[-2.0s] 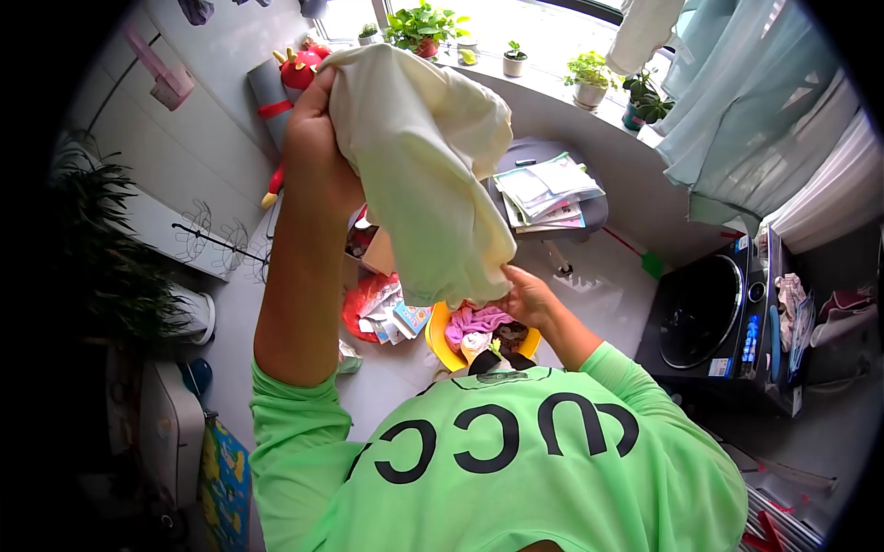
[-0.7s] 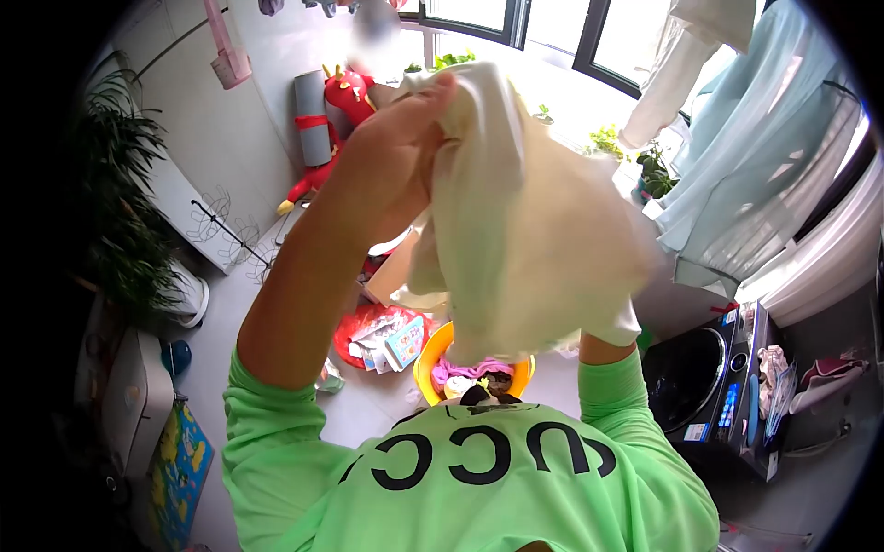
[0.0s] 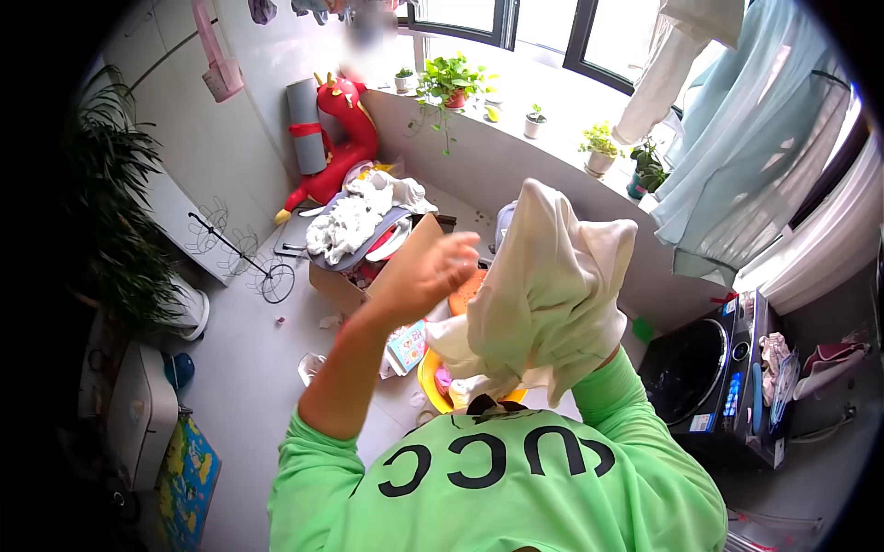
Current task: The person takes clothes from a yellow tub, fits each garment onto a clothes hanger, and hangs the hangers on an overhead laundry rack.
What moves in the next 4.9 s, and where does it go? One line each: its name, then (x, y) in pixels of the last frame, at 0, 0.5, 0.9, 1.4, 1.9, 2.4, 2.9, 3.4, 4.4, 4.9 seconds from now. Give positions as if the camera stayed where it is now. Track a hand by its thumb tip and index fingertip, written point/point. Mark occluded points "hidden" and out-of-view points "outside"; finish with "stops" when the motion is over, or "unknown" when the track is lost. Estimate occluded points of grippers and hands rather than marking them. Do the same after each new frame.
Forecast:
cream long-sleeved shirt: (546, 290) (542, 287) (583, 298) (548, 299) (450, 279) (445, 260) (450, 301) (497, 252) (492, 311) (464, 322)
left hand: (468, 264)/(477, 249) (435, 287)/(456, 273) (500, 340)/(497, 320) (420, 235)/(419, 218) (444, 217)/(459, 205) (403, 197)/(406, 191) (440, 226)/(449, 219) (391, 275)/(400, 255) (435, 261)/(442, 258) unknown
right hand: (515, 258)/(522, 221) (528, 264)/(536, 234) (557, 265)/(571, 246) (547, 333)/(551, 295) (541, 368)/(544, 366) (501, 358)/(488, 330) (450, 299)/(441, 269) (570, 207)/(568, 202) (580, 406)/(582, 400) unknown

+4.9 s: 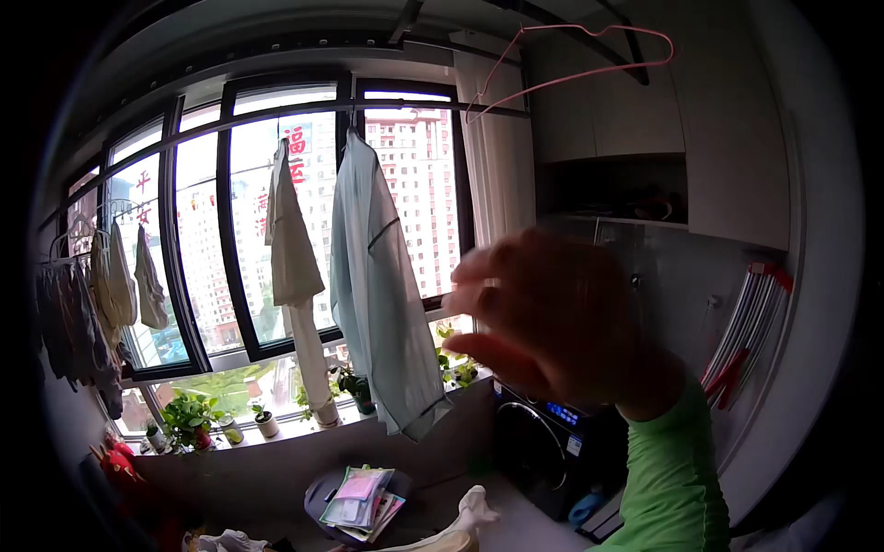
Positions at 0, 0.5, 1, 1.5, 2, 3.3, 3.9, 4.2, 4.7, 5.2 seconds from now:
cream long-sleeved shirt: outside outside outside outside outside outside (321, 539) (269, 435) (214, 291) (247, 286)
pink hanger: (573, 55) (545, 60) (458, 383) (431, 512) (389, 480) (251, 491) (243, 466) (203, 302) (212, 160) (214, 169)

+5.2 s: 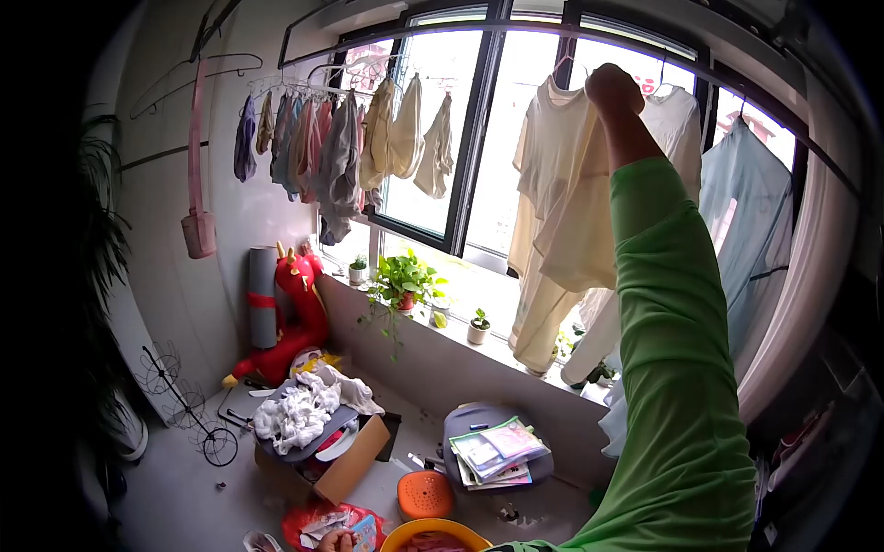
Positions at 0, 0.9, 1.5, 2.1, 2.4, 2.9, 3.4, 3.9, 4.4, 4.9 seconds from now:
cream long-sleeved shirt: (564, 214) hidden hidden (476, 356) stops
white pants: hidden outside outside outside (437, 551) (460, 511) (439, 543) (438, 533) (475, 497) (429, 470)
left hand: (346, 535)/(347, 532) outside outside outside outside/(447, 538) (443, 545)/(442, 526) (386, 521)/(385, 503) (418, 500)/(421, 491) (415, 509)/(419, 495) (362, 448)/(369, 428)
right hand: (594, 75)/(601, 79) outside outside outside outside (477, 541)/(480, 524) (525, 509)/(517, 504) (473, 509)/(477, 498) (505, 451)/(495, 442) (530, 448)/(524, 435)

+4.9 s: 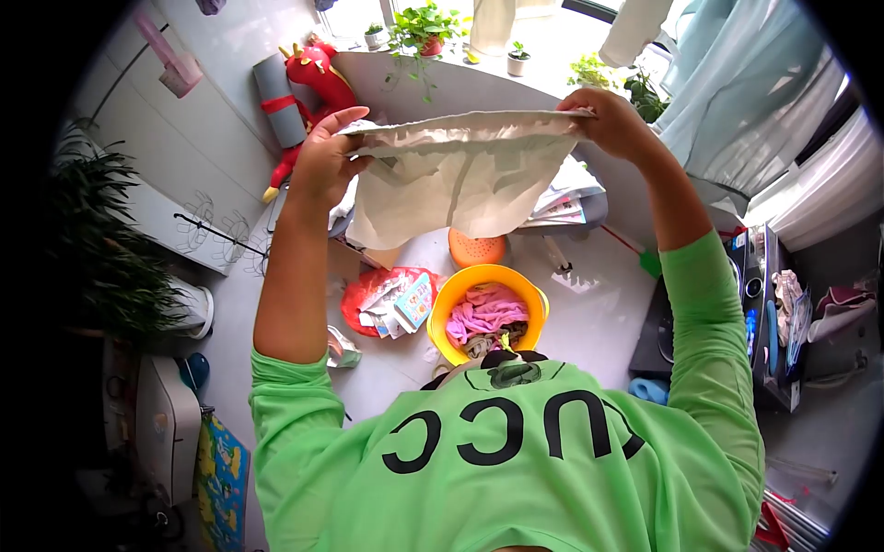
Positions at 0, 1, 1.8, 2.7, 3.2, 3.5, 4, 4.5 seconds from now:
white pants: (456, 172) (473, 328) (579, 371) (645, 356) (629, 333) (619, 295) (623, 279) (668, 320)
light blue hanger: hidden (804, 333) (804, 333) (818, 326) (821, 308) (728, 339) (690, 324) (764, 332)
left hand: (360, 140)/(367, 115) (367, 293)/(374, 280) (572, 344)/(570, 315) (669, 350)/(663, 333) (647, 310)/(650, 283) (647, 262)/(641, 237) (664, 271)/(654, 257) (720, 293)/(729, 282)
right hand: (574, 128)/(565, 112) (511, 345)/(505, 327) (670, 401)/(668, 391) (801, 338)/(799, 339) (810, 348)/(812, 344) (736, 395)/(737, 394) (696, 372)/(699, 364) (765, 353)/(769, 350)

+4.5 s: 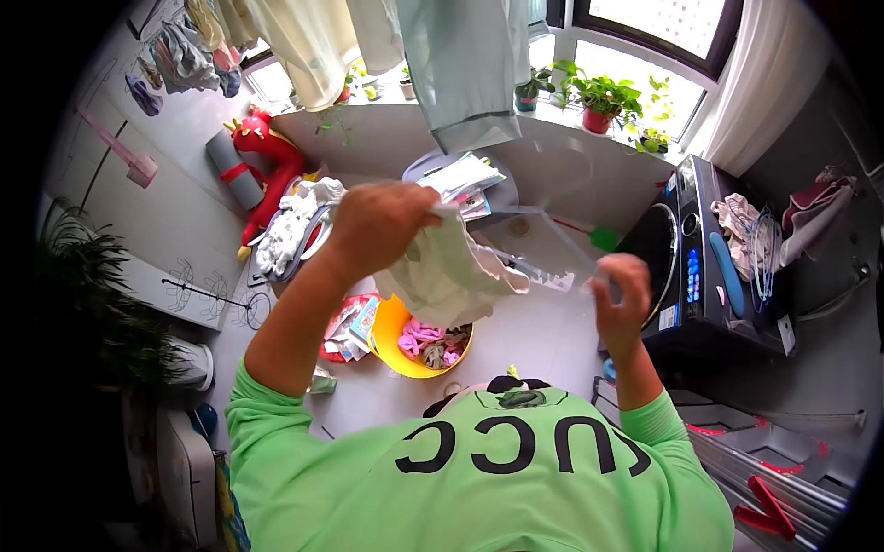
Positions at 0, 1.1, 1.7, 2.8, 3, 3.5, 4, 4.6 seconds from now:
white pants: (449, 269) (384, 248) (423, 241) (775, 124) outside outside hidden hidden
light blue hanger: (539, 241) (465, 107) (403, 161) hidden hidden hidden hidden hidden
left hand: (429, 218)/(430, 202) (301, 144)/(309, 127) (290, 188)/(290, 169) (380, 271)/(384, 247) (395, 301)/(397, 286) (381, 332)/(386, 318) (367, 364)/(368, 370) (427, 405)/(429, 406)
right hand: (606, 275)/(607, 269) (512, 270)/(500, 241) (600, 227)/(607, 200) unknown

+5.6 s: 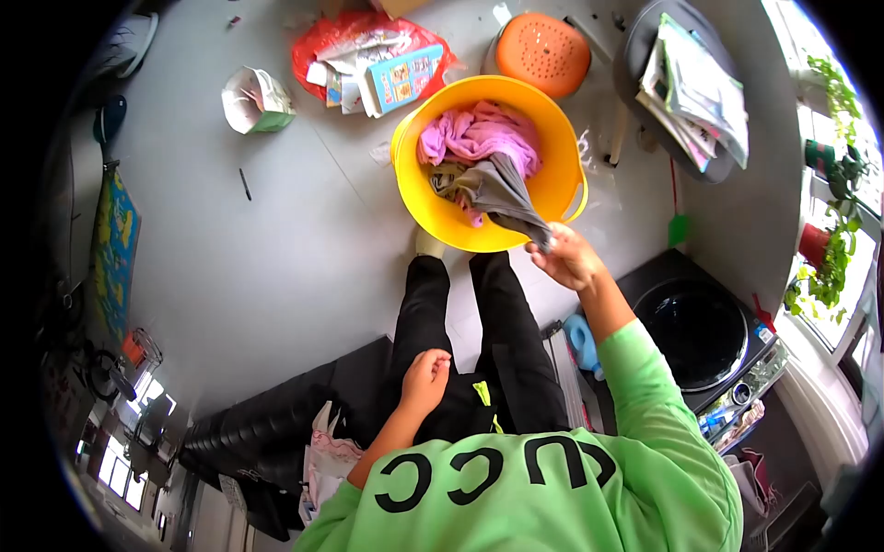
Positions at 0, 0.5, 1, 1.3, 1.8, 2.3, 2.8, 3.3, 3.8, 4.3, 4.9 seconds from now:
dark gray garment: (497, 193) (671, 491) (789, 483) outside outside outside (708, 505) (684, 496) (689, 535) (676, 498) (691, 489)
left hand: (448, 363)/(447, 357) (479, 301)/(534, 303) outside outside unknown

